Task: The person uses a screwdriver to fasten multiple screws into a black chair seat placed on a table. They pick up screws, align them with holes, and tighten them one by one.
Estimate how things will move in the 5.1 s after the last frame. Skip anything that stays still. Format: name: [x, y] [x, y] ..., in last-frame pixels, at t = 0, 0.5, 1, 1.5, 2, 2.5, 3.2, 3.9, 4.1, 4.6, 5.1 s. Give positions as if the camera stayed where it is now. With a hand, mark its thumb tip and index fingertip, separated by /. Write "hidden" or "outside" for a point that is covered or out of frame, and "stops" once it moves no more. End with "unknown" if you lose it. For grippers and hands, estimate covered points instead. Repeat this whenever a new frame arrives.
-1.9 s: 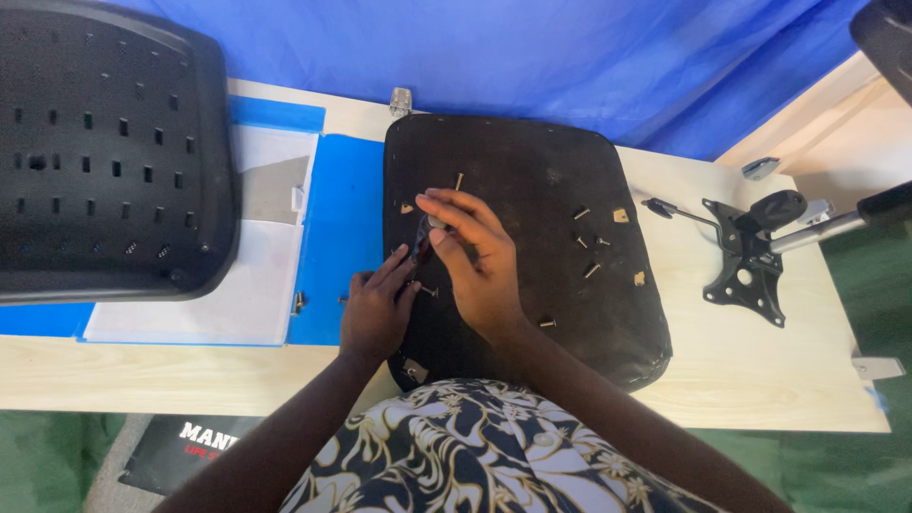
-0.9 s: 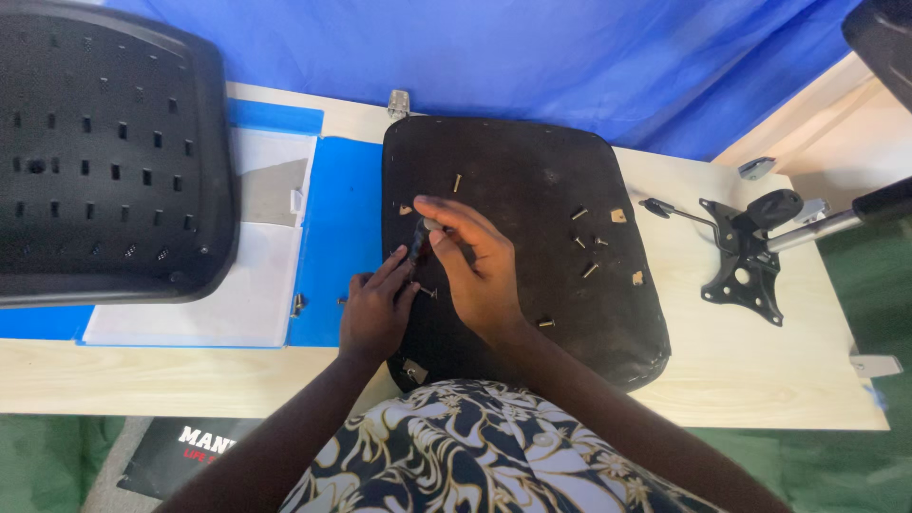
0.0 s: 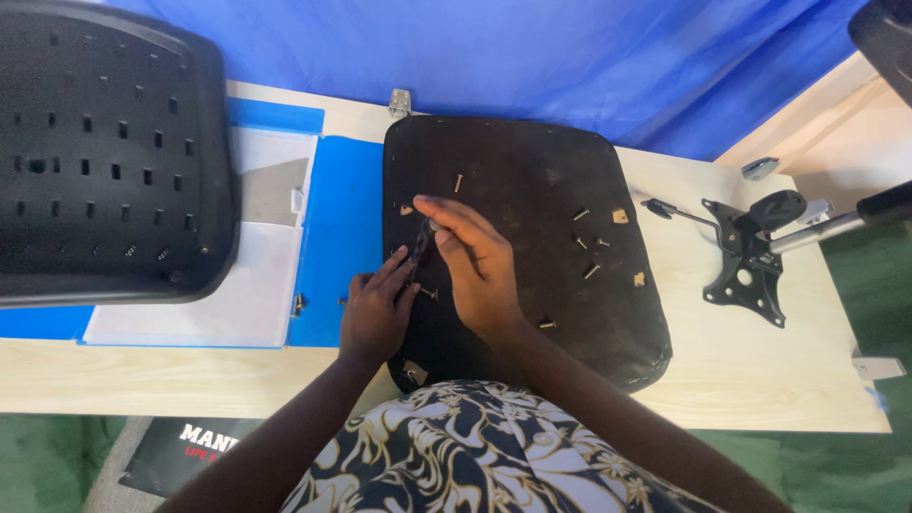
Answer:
dark-handled screwdriver: [423, 239] [423, 239] [422, 248] [420, 251] [419, 250] [419, 250] [420, 248] [491, 186] [471, 212] [453, 215] [472, 244]
small metal screw: hidden hidden hidden hidden hidden hidden hidden [440, 214] [440, 214] [442, 212] [417, 218]
left hand: [415, 291]/[412, 265] [414, 290]/[413, 264] [416, 290]/[413, 266] [415, 291]/[413, 263] [416, 293]/[413, 265] [416, 290]/[412, 266] [415, 289]/[412, 265] [413, 291]/[406, 264] [413, 292]/[406, 261] [418, 293]/[409, 286] [417, 246]/[409, 225]
right hand: [441, 237]/[425, 209] [435, 231]/[420, 201] [429, 234]/[419, 205] [425, 242]/[417, 209] [425, 238]/[419, 211] [422, 247]/[417, 212] [416, 244]/[412, 211] [470, 187]/[476, 175] [448, 221]/[460, 219] [440, 216]/[444, 207] [421, 222]/[425, 217]

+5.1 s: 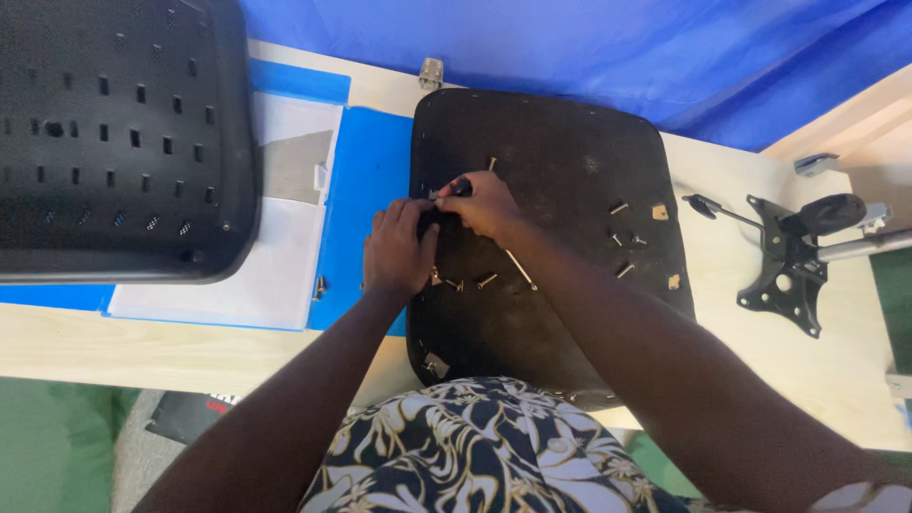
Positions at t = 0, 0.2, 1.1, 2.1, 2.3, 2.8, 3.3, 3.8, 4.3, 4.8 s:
dark-handled screwdriver: [490, 231] [489, 230] [491, 226] [483, 227] [485, 228] [486, 226] [473, 115] [460, 142] [456, 146] [438, 150]
left hand: [433, 229]/[426, 207] [433, 210]/[429, 188] [434, 194]/[428, 190] stops
right hand: [440, 204]/[444, 200] [441, 195]/[444, 194] [438, 186]/[439, 188] [432, 186]/[438, 184] [434, 186]/[441, 184] [437, 184]/[444, 176] [486, 70]/[490, 58] [465, 105]/[471, 91] [457, 112]/[465, 92] [436, 123]/[430, 87]

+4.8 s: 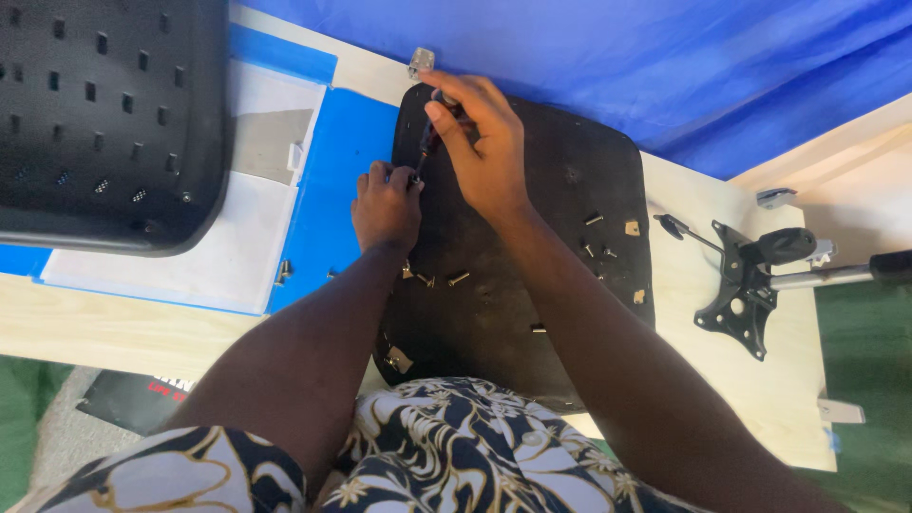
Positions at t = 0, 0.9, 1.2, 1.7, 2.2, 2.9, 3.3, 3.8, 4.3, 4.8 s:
dark-handled screwdriver: [432, 135] [431, 147] [425, 143] [423, 132] [409, 123] [409, 123] [407, 126] stops
small metal screw: [413, 181] [415, 183] [415, 184] [409, 182] [397, 171] stops
left hand: [422, 187]/[411, 176] [423, 188]/[409, 178] [420, 188]/[412, 179] [415, 186]/[402, 178] [407, 193]/[386, 166] [411, 207]/[392, 173] stops
right hand: [433, 108]/[431, 71] [424, 123]/[426, 85] [433, 121]/[430, 79] [435, 106]/[433, 63] [419, 91]/[410, 56] [412, 94]/[405, 62] [407, 86]/[395, 56] stops

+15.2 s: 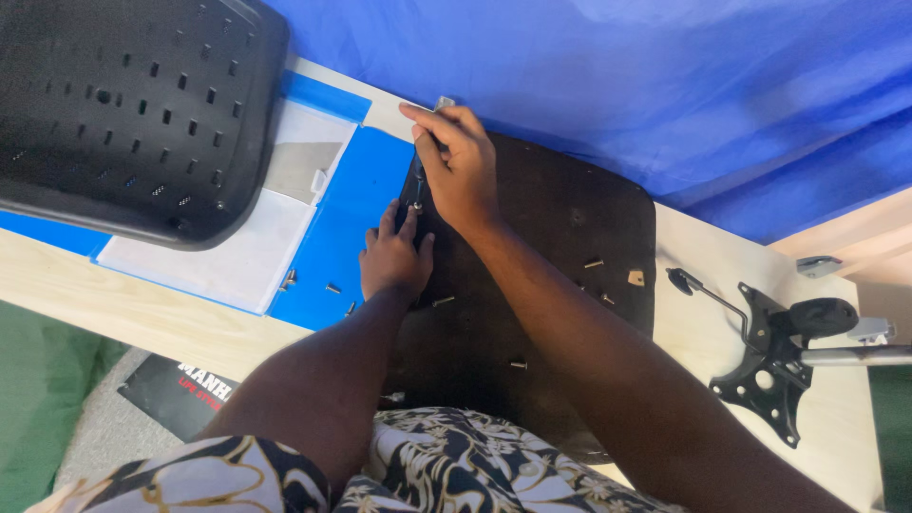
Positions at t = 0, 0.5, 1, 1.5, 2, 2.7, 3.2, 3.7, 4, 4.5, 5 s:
right hand: [419, 131]/[411, 102] [423, 125]/[418, 96] [415, 129]/[416, 96] [420, 120]/[415, 90] [414, 120]/[404, 93] [420, 120]/[416, 88] [425, 113]/[414, 80] [415, 117]/[408, 85] [424, 116]/[413, 81] [424, 115]/[414, 88] [414, 123]/[406, 91]

